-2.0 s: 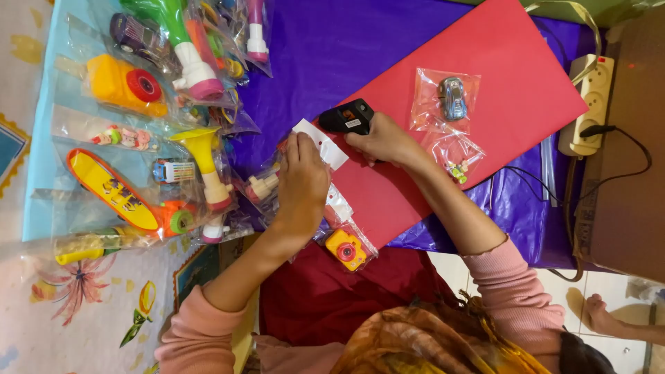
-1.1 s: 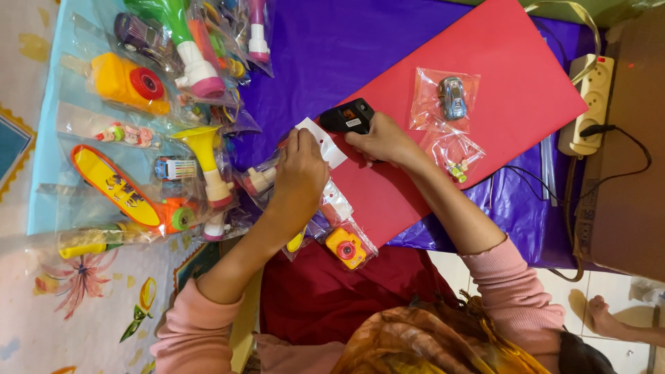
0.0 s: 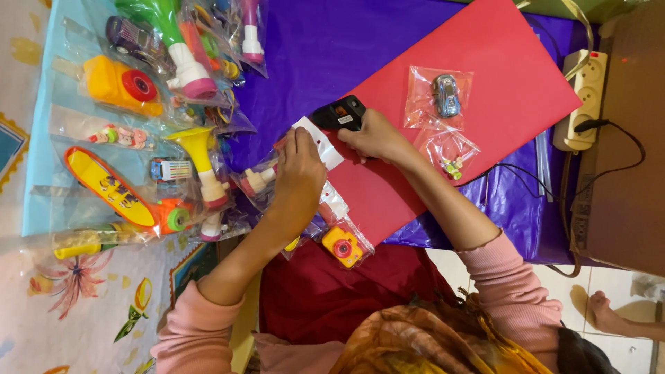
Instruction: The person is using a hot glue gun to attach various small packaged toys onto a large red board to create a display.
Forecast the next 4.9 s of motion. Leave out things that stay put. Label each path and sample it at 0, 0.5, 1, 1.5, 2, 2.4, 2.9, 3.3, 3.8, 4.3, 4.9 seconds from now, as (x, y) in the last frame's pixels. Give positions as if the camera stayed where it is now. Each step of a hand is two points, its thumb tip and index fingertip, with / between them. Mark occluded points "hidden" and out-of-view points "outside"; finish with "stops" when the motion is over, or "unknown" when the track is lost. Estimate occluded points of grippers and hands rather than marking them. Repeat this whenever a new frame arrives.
black hot glue gun: (341, 114) (342, 115) (343, 118) (325, 120) (371, 100) (346, 117) (347, 115) (348, 117) stops
bagged pink toy trumpet with white header: (276, 169) (274, 170) (271, 170) (269, 169) (269, 164) (271, 160) (271, 163) (271, 161) (269, 158) (269, 157) (286, 157)
left hand: (319, 159)/(307, 134) (317, 161)/(303, 136) (314, 162)/(304, 134) (313, 167)/(299, 141) (318, 163)/(305, 129) (322, 159)/(307, 127) (323, 153)/(304, 123) (323, 155)/(306, 121) (327, 158)/(304, 133) (325, 155)/(302, 138) (319, 118)/(296, 127)
right hand: (343, 136)/(352, 144) (344, 138)/(351, 144) (345, 141)/(353, 147) (334, 144)/(345, 133) (369, 131)/(374, 139) (331, 144)/(339, 134) (334, 142)/(342, 132) (336, 142)/(344, 128) (336, 145)/(343, 130) (338, 146)/(342, 132) (333, 149)/(342, 132)

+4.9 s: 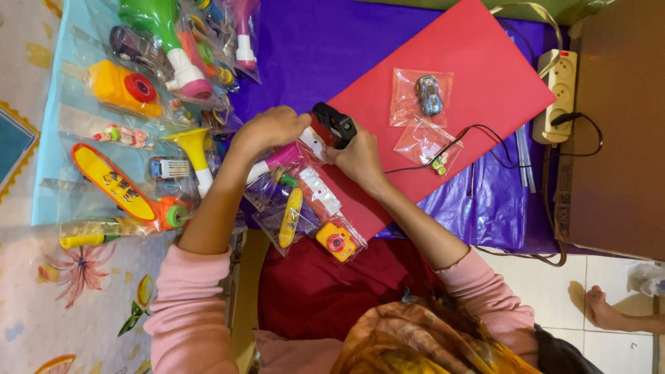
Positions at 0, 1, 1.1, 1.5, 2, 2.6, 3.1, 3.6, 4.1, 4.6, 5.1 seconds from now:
black hot glue gun: (336, 124) (335, 125) (335, 124) (336, 124) (336, 123) (337, 124) (338, 121) (338, 121) (338, 119) (353, 128) (358, 138)
left hand: (307, 120)/(287, 132) (300, 123)/(297, 122) (299, 121)/(297, 120) (301, 122)/(296, 120) (303, 123)/(295, 120) (300, 121)/(297, 118) (296, 118)/(297, 119) (302, 119)/(300, 121) (300, 119)/(293, 116) (322, 149)/(308, 143) (326, 154)/(306, 144)
right hand: (322, 149)/(330, 134) (322, 153)/(330, 138) (324, 153)/(330, 138) (323, 150)/(329, 137) (326, 150)/(330, 137) (324, 150)/(330, 140) (327, 148)/(332, 140) (328, 146)/(333, 138) (326, 145)/(331, 138) (342, 139)/(344, 151) (349, 147)/(352, 157)

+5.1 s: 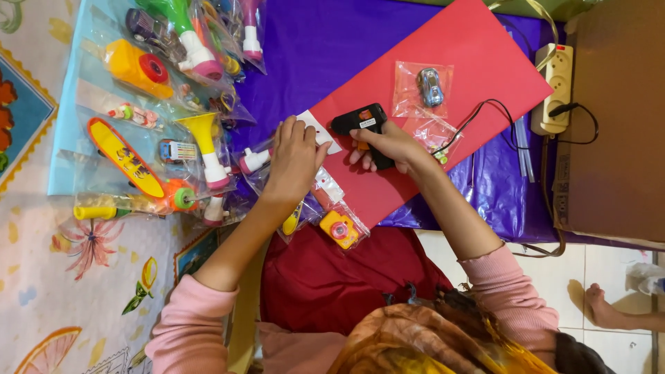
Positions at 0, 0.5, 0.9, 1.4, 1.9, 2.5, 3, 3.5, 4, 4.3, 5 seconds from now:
black hot glue gun: (362, 124) (352, 120) (347, 113) stops
bagged pink toy trumpet with white header: (275, 154) (274, 153) (274, 150) (273, 149) (272, 146) (272, 143) stops
left hand: (331, 141)/(312, 132) (329, 140)/(309, 130) (331, 138)/(312, 132) (330, 140)/(310, 133) (327, 137)/(309, 129) (325, 137)/(310, 129) (322, 134)/(307, 125) (320, 133)/(307, 126) (320, 132)/(306, 128) (319, 134)/(307, 122) (311, 127)/(301, 125)
right hand: (353, 133)/(356, 143) (342, 128)/(347, 136) (339, 121)/(344, 130) stops

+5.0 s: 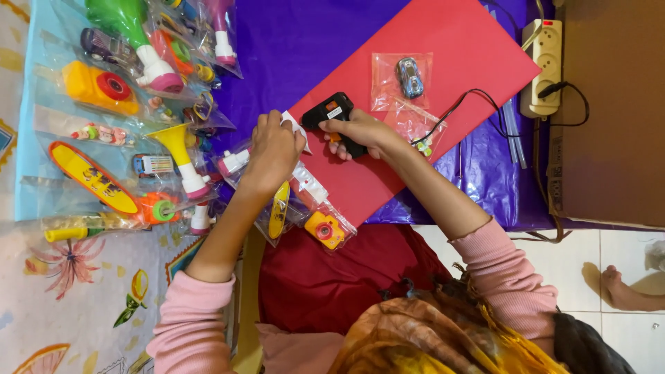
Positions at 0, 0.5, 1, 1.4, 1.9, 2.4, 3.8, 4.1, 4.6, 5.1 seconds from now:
left hand: (297, 134)/(288, 133) (291, 132)/(287, 131) (292, 134)/(289, 131) (293, 134)/(289, 130) (296, 135)/(290, 133) (297, 134)/(291, 134) (303, 121)/(291, 138) (297, 122)/(290, 139) (299, 121)/(289, 133) (303, 128)/(288, 135)
right hand: (323, 126)/(329, 136) (318, 123)/(324, 133) (318, 123)/(323, 134) (317, 124)/(324, 135) (318, 123)/(324, 135) (318, 123)/(324, 135) (321, 128)/(327, 139) (320, 128)/(327, 140) (321, 135)/(333, 153) (329, 134)/(333, 146)

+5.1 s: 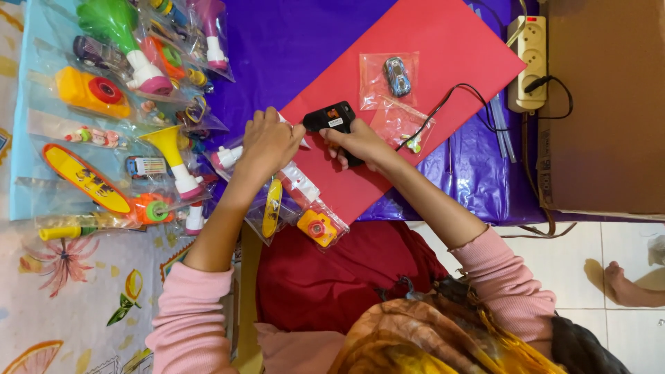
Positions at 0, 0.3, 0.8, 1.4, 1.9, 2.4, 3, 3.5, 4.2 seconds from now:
black hot glue gun: (332, 122) (332, 121) (331, 117) (325, 115) (325, 116) (319, 117) stops
left hand: (298, 128)/(284, 136) (291, 133)/(286, 138) (300, 152)/(285, 133) (285, 138)/(285, 140) (278, 136)/(275, 130) (275, 136)/(272, 125) stops
right hand: (323, 133)/(328, 145) (323, 132)/(328, 144) (323, 129)/(327, 140) (317, 126)/(322, 136) (317, 126)/(323, 137) (310, 127)/(315, 139) stops

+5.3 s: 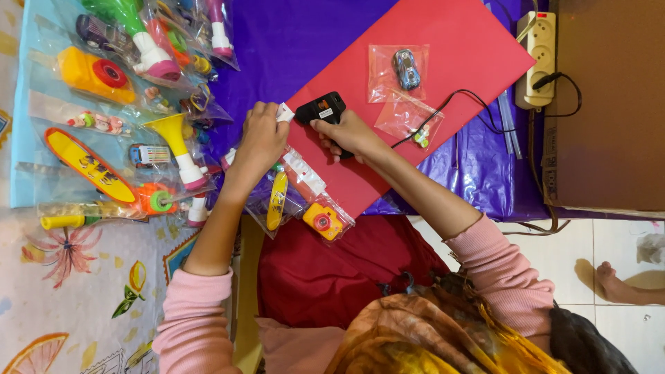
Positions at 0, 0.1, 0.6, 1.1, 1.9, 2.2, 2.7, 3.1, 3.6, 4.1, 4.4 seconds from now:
left hand: (282, 125)/(279, 118) (285, 122)/(280, 119) (277, 109)/(285, 116) (290, 122)/(293, 119) (295, 128)/(295, 125) (296, 132)/(290, 128) (293, 125)/(289, 132) (297, 114)/(290, 99) (293, 111)/(284, 90) (291, 126)/(280, 110) (286, 126)/(278, 113)

